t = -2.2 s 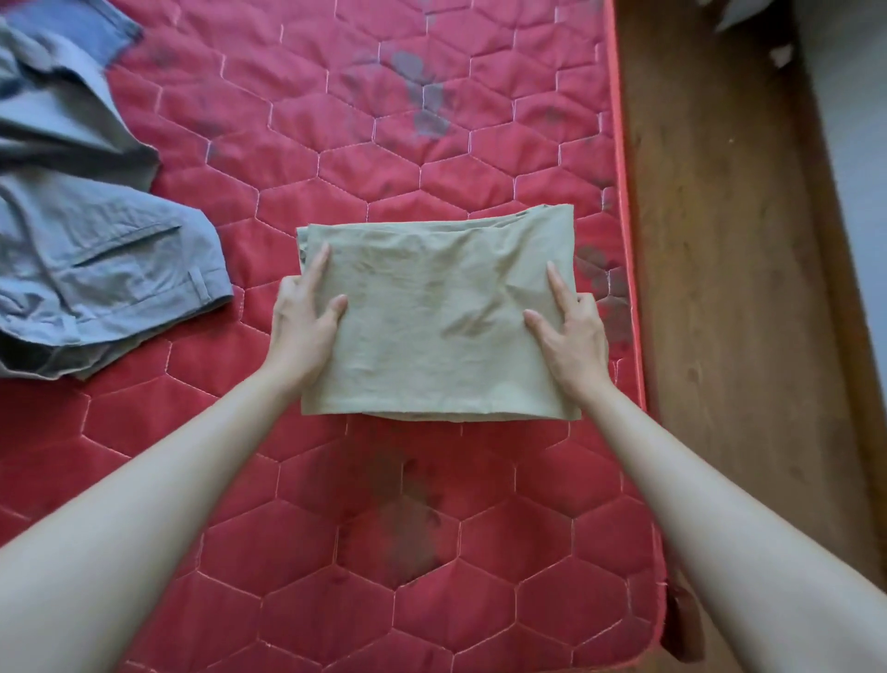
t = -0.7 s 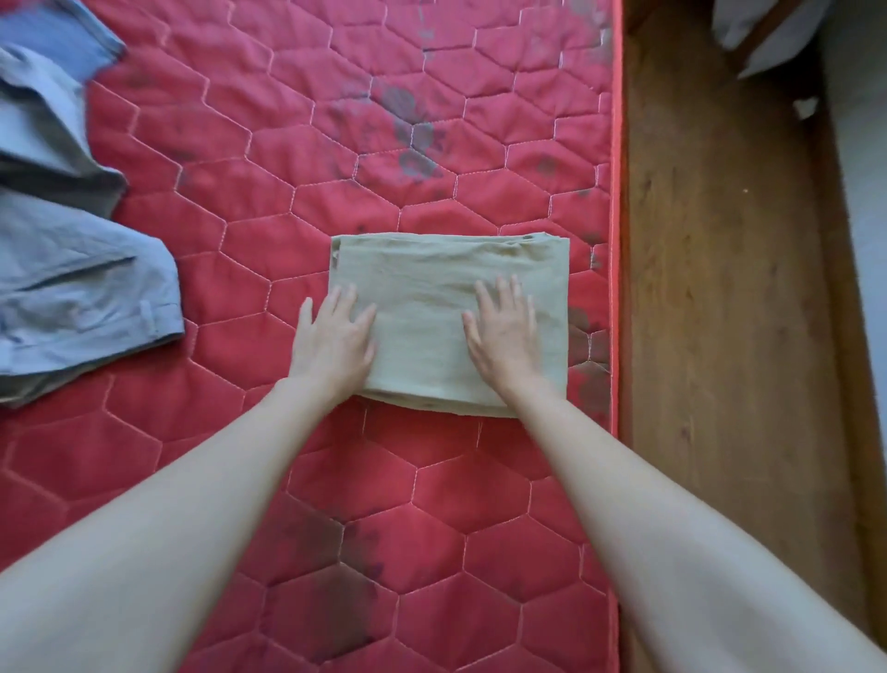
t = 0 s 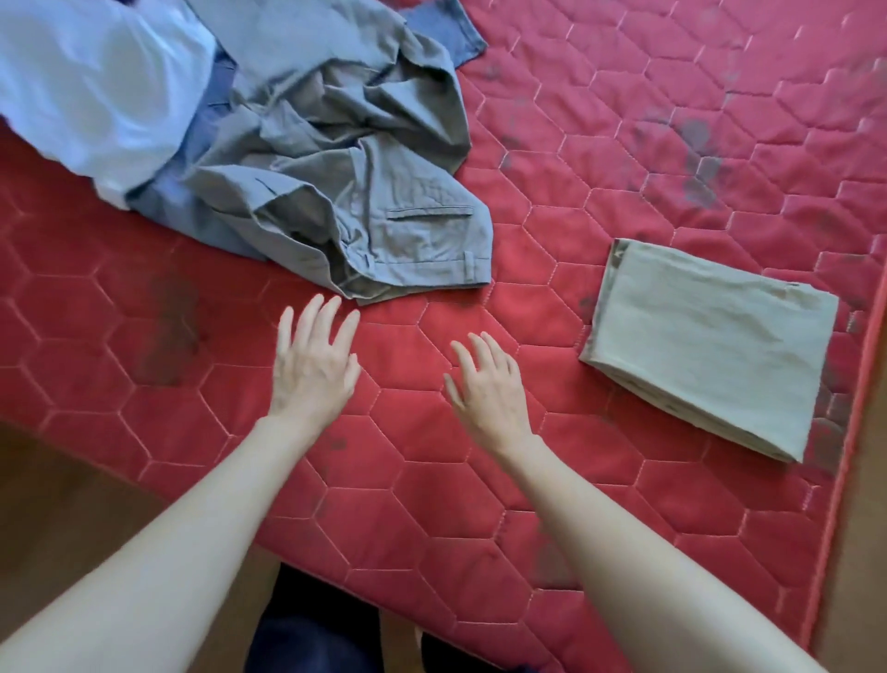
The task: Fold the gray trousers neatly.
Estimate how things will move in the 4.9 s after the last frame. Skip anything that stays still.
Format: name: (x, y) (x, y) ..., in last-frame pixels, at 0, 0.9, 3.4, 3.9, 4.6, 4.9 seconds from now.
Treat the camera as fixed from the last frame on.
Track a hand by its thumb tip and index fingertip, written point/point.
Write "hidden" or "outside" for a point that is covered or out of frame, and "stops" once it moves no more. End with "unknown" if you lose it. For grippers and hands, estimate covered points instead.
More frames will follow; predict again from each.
gray trousers: (346, 146) (374, 143) (341, 427) (370, 241) hidden outside
left hand: (344, 361)/(346, 316) (276, 143)/(275, 142) unknown
right hand: (452, 379)/(460, 348) (464, 242)/(461, 231) unknown

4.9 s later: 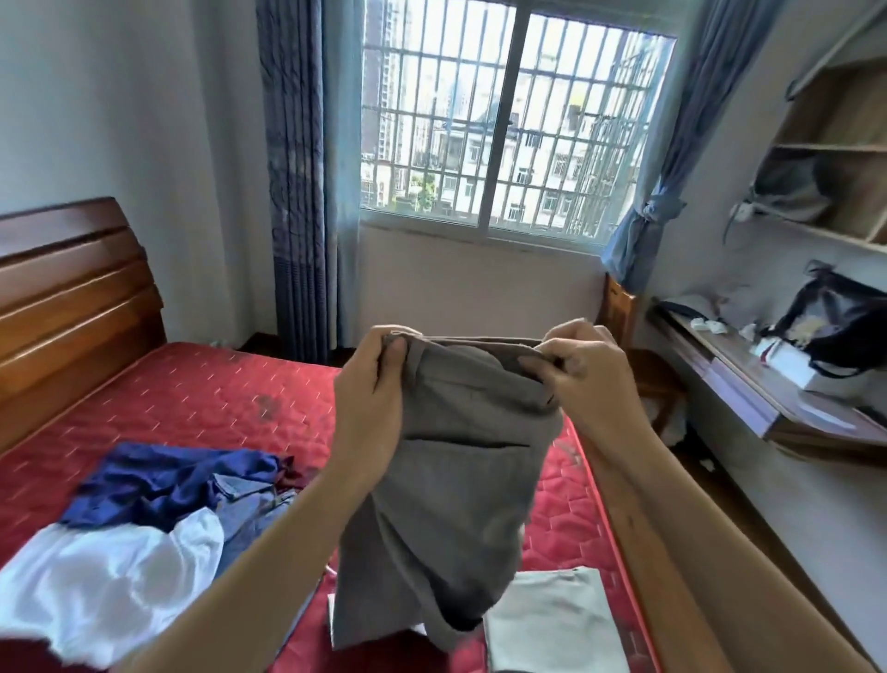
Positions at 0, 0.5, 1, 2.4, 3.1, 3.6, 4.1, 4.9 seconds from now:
gray trousers: (450, 500) (507, 577) (552, 588) outside (424, 633) (402, 580) (398, 609) (398, 609)
left hand: (394, 343)/(416, 347) (490, 330)/(510, 333) (453, 534)/(427, 513) outside (381, 621)/(384, 624) (369, 560)/(365, 562) (367, 579)/(355, 568) (430, 579)/(438, 560)
right hand: (521, 353)/(527, 359) (507, 352)/(507, 332) (583, 302)/(556, 296) (741, 398)/(714, 364) (442, 479)/(438, 480) (416, 460)/(422, 445) (430, 554)/(435, 536) (464, 601)/(470, 582)

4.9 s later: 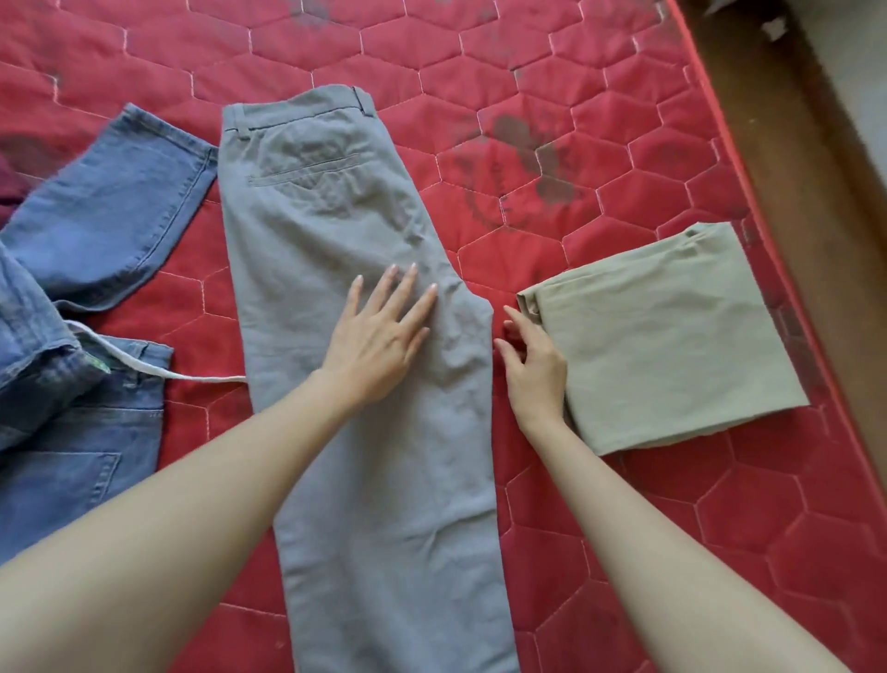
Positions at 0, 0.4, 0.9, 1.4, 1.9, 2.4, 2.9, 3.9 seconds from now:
gray trousers: (395, 430) (396, 417) (395, 421) (395, 473) (395, 473) (395, 473) (395, 473) (402, 525)
left hand: (423, 326)/(428, 283) (439, 299)/(423, 254) (427, 297)/(426, 260) (415, 347)/(403, 305) (368, 632)/(359, 567) (380, 654)/(360, 594) outside outside
right hand: (499, 344)/(505, 308) (486, 297)/(473, 288) (462, 293)/(452, 256) (495, 336)/(508, 309) (503, 548)/(526, 502) (417, 596)/(423, 540) outside outside

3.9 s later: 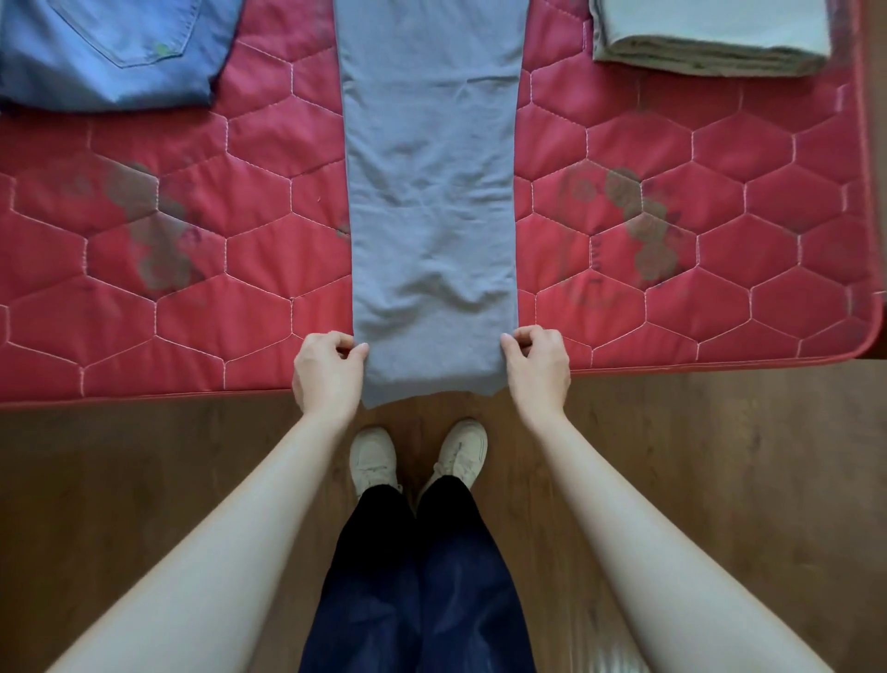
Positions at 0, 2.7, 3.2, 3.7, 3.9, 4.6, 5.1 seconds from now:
gray trousers: (432, 153) hidden hidden (420, 39) (428, 24) (428, 51) (426, 47)

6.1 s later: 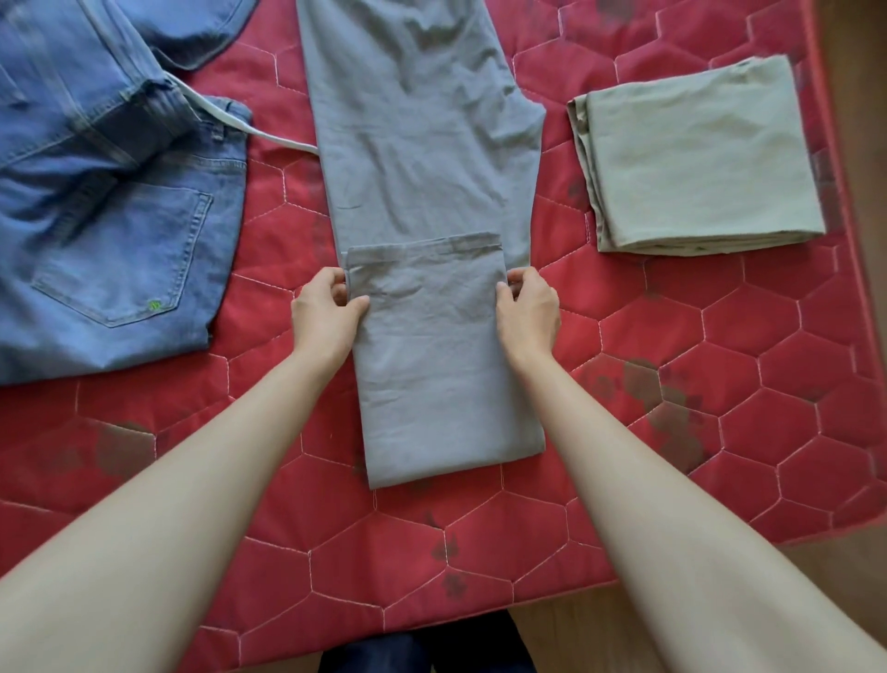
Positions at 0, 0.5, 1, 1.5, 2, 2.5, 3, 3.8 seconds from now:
gray trousers: (430, 236) (428, 226) (427, 204) stops
left hand: (365, 300)/(363, 281) (350, 267)/(330, 225) (422, 291)/(411, 248) (398, 396)/(381, 359) (382, 259)/(363, 232) (374, 167)/(364, 153) (403, 258)/(390, 213) (412, 444)/(392, 392)
right hand: (506, 281)/(506, 280) (494, 253)/(511, 237) (431, 274)/(439, 233) (475, 344)/(493, 303) (484, 245)/(496, 251) (483, 158)/(489, 171) (433, 222)/(440, 184) (490, 430)/(507, 373)

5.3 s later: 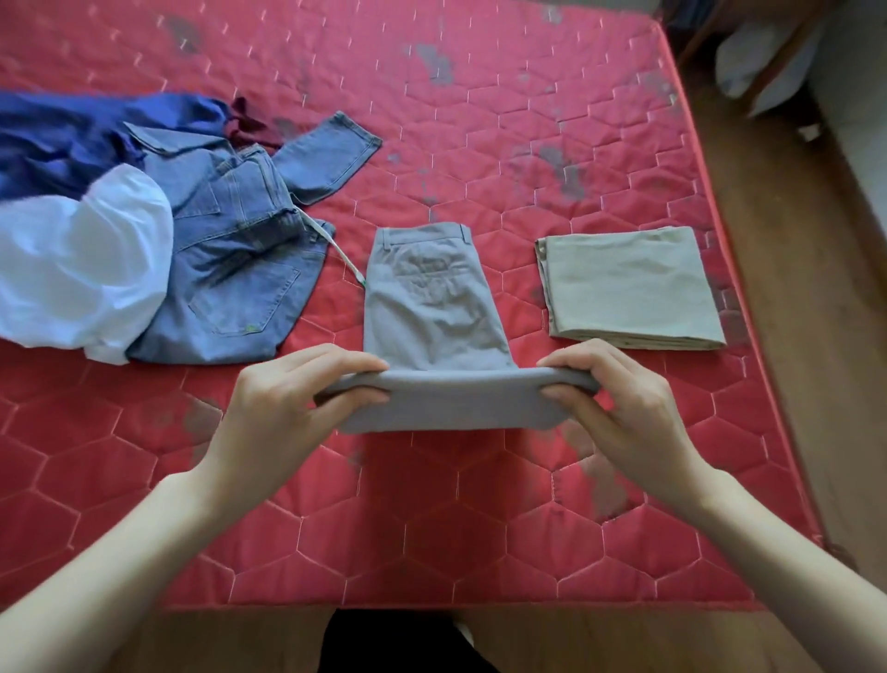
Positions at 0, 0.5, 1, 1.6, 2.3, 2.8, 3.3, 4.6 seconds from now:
gray trousers: (443, 354) (437, 338) (432, 314) (432, 303) (432, 303) (432, 311) (426, 384) (429, 408)
left hand: (384, 391)/(376, 367) (390, 235)/(375, 220) (385, 229)/(372, 220) (396, 269)/(384, 245) (415, 331)/(414, 304) (439, 259)/(442, 235) (374, 373)/(351, 343) (351, 427)/(337, 392)
right hand: (547, 378)/(547, 363) (455, 224)/(466, 209) (462, 216)/(473, 209) (480, 252)/(497, 237) (488, 357)/(509, 344) (483, 379)/(514, 366) (493, 392)/(519, 367) (505, 419)/(523, 391)

